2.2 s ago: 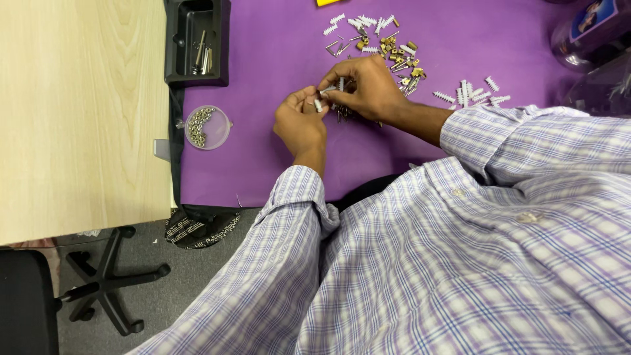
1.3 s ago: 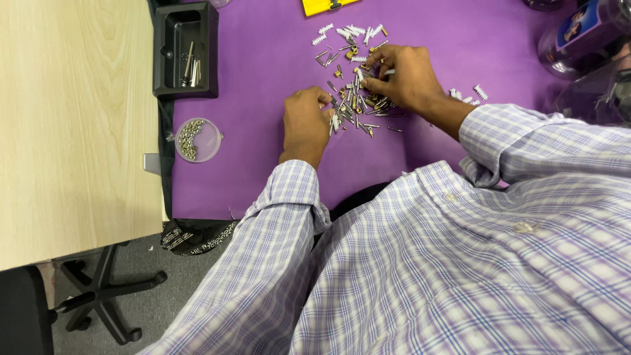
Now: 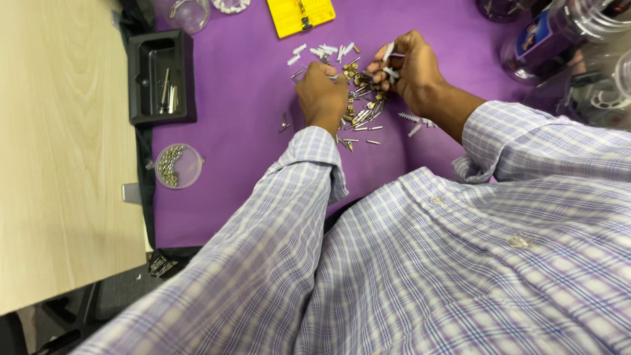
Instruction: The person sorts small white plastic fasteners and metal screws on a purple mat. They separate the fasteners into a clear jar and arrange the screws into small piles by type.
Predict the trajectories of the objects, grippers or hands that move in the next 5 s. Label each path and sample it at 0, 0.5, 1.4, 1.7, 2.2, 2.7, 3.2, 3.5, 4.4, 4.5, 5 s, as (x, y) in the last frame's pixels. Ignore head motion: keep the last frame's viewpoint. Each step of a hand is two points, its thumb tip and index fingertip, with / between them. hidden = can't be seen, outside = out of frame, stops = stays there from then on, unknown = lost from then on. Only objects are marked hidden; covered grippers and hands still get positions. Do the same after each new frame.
few white wall plugs: (389, 63) (369, 77) (377, 69) (423, 60) hidden hidden hidden hidden hidden hidden hidden
cluster of white wall plugs: (323, 51) (323, 51) (323, 51) (323, 51) (323, 51) (323, 51) (334, 38) (323, 49) (392, 39) (404, 46) (483, 53)
left hand: (342, 78)/(331, 74) (347, 83)/(334, 78) (355, 67)/(356, 85) (407, 73)/(407, 93) (435, 79)/(444, 74) (343, 67)/(345, 57) (314, 58)/(298, 26) (321, 62)/(313, 43) (370, 14)/(383, 7) (374, 20)/(390, 12) (388, 54)/(390, 37)
right hand: (397, 38)/(380, 55) (372, 76)/(378, 71) (380, 71)/(375, 59) (417, 43)/(415, 49) (499, 70)/(496, 53) (455, 67)/(449, 55) (338, 48)/(344, 24) (326, 55)/(326, 39) (419, 9)/(384, 21) (429, 20)/(396, 32) (472, 45)/(475, 38)

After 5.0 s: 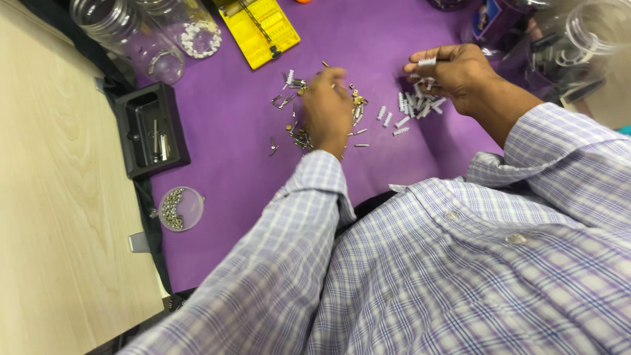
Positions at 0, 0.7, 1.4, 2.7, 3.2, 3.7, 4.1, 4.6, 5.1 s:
large bunch of white wall plugs: (418, 104) (418, 104) (411, 113) (411, 120) (406, 120) (407, 122) (398, 122) (401, 111) (403, 119)
left hand: (341, 90)/(340, 75) (292, 100)/(292, 86) (387, 115)/(375, 104) (403, 147)/(397, 94) (397, 130)/(400, 105) (403, 158)/(392, 102) (389, 135)/(390, 101) (389, 130)/(386, 99) (388, 148)/(386, 100)
right hand: (415, 70)/(417, 63) (441, 97)/(433, 81) (425, 109)/(424, 80) (414, 155)/(409, 90) (405, 136)/(405, 103) (419, 164)/(412, 92) (391, 143)/(401, 103) (395, 130)/(402, 94) (405, 153)/(410, 94)

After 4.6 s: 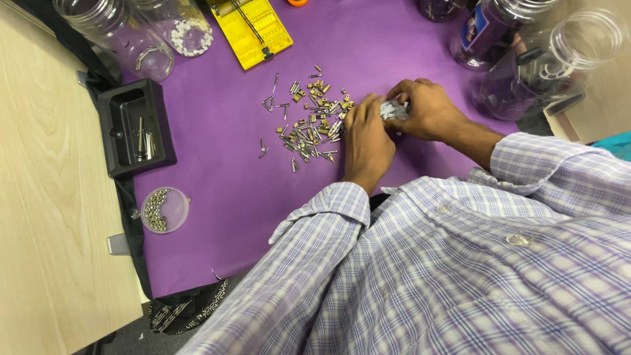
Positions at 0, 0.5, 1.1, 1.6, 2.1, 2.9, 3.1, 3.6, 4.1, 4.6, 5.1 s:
large bunch of white wall plugs: (394, 109) (397, 119) (395, 113) (392, 111) (389, 110) (392, 117) (393, 123) (396, 114) stops
left hand: (383, 129)/(380, 97) (381, 147)/(380, 99) (378, 133)/(377, 102) (365, 137)/(364, 100) (367, 134)/(364, 100) (337, 131)/(338, 111) (366, 124)/(368, 103) (383, 129)/(382, 103) (382, 123)/(386, 103) (389, 122)/(394, 101) (381, 110)/(379, 104)
right hand: (389, 129)/(395, 92) (398, 152)/(404, 93) (399, 151)/(395, 90) (394, 142)/(412, 91) (389, 139)/(404, 89) (379, 130)/(379, 112) (387, 120)/(385, 93) (394, 132)/(397, 102) (391, 118)/(391, 106) (401, 96)/(394, 102) (397, 101)/(391, 106)

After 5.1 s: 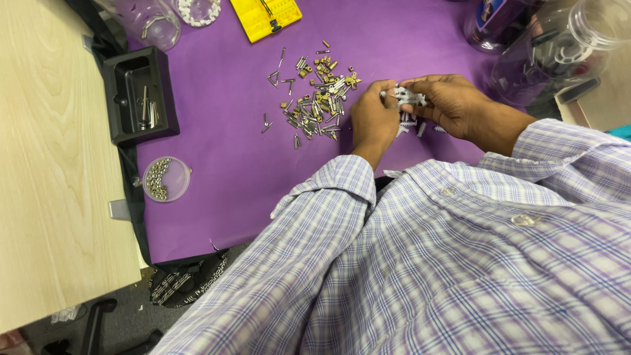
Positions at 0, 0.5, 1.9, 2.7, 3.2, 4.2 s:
large bunch of white wall plugs: (408, 98) (396, 107) (404, 72) outside outside (181, 3)
left hand: (393, 91)/(390, 85) (381, 114)/(380, 91) (365, 61)/(377, 46) outside outside outside
right hand: (410, 83)/(403, 88) (401, 101)/(394, 87) (412, 51)/(383, 57) outside outside outside

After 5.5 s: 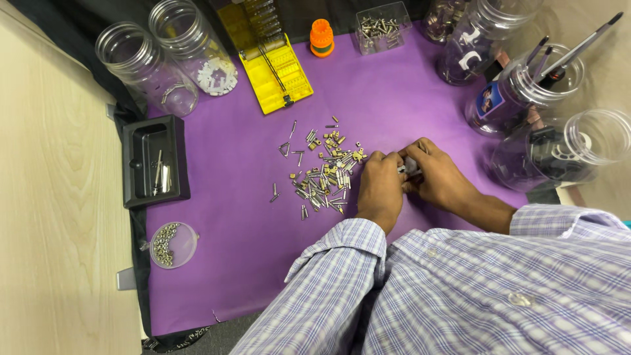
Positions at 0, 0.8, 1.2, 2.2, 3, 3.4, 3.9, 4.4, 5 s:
small bunch of white wall plugs: (409, 168) (420, 161) (431, 170) (408, 161) (325, 119) (240, 37) hidden hidden hidden
white wall plug: hidden hidden hidden hidden hidden (365, 185) (365, 185) (365, 185) (344, 136)
left hand: (403, 178)/(399, 163) (417, 161)/(410, 159) (424, 188)/(416, 153) (401, 168)/(401, 161) (280, 121)/(289, 106) (164, 38)/(165, 15) (138, 34)/(129, 25) (301, 139)/(310, 136) (322, 172)/(319, 162)
right hand: (407, 188)/(401, 159) (421, 167)/(415, 154) (434, 205)/(434, 154) (403, 182)/(402, 157) (331, 115)/(319, 118) outside/(190, 19) outside/(174, 9) (366, 140)/(355, 135) (349, 138)/(354, 133)

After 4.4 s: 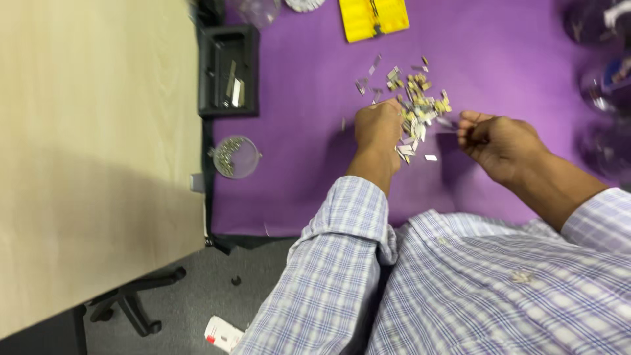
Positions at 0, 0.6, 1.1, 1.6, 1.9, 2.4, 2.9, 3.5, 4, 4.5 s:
white wall plug: (446, 122) (440, 109) (419, 107) (382, 89) (346, 0) hidden hidden hidden hidden hidden
left hand: (395, 104)/(405, 103) (405, 146)/(404, 133) (382, 150)/(381, 140) (382, 93)/(379, 89) (354, 13)/(347, 5) (345, 34)/(347, 21) (401, 101)/(396, 87) (390, 113)/(389, 101) (388, 111)/(390, 111) outside
right hand: (470, 121)/(457, 111) (445, 112)/(452, 108) (426, 112)/(431, 106) (390, 93)/(386, 90) (361, 2)/(350, 2) (409, 9)/(407, 17) (420, 103)/(421, 96) (401, 114)/(398, 113) (403, 110)/(404, 111) (306, 4)/outside

